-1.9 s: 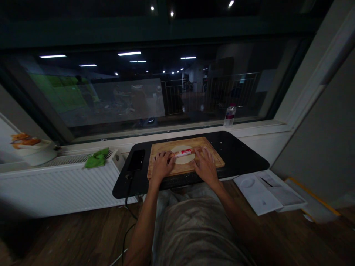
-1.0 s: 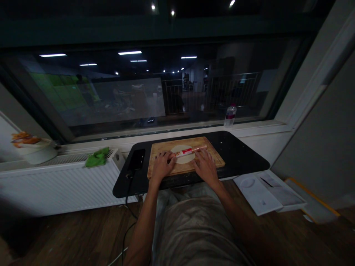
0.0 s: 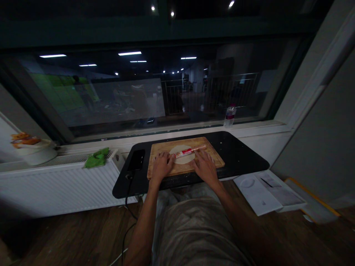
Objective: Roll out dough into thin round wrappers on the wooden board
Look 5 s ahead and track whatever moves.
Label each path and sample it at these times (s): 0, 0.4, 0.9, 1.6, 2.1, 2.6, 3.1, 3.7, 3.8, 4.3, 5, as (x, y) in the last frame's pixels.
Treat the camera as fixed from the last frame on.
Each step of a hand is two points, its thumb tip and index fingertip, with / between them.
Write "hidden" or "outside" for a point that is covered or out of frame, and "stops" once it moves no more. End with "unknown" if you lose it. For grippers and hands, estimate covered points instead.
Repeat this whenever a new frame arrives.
right hand: (194, 161)/(194, 150) (194, 161)/(194, 150) (195, 161)/(194, 150) (194, 161)/(193, 153) (194, 161)/(193, 152) (194, 161)/(192, 152) (194, 161)/(193, 152) (194, 161)/(193, 155) (194, 161)/(193, 155) (194, 160)/(194, 151) (187, 144)/(187, 145)

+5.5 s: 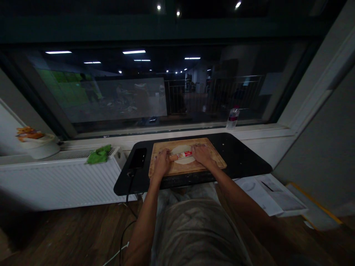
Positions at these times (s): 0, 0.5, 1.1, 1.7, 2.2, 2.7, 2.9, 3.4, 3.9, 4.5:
right hand: (193, 147)/(194, 150) (195, 153)/(196, 152) (195, 152)/(196, 153) (197, 160)/(196, 159) (195, 154)/(196, 155) stops

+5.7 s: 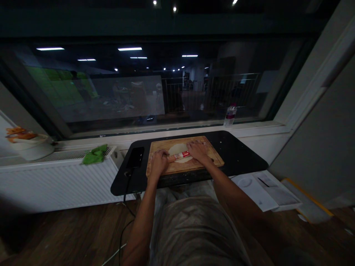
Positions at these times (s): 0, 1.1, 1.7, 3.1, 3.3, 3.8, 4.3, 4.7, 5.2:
right hand: (188, 144)/(188, 146) (183, 145)/(184, 148) (176, 147)/(177, 149) (183, 151)/(182, 148) (181, 148)/(180, 148) (182, 149)/(181, 150) (183, 151)/(181, 152) (182, 151)/(181, 153) (180, 149)/(181, 151)

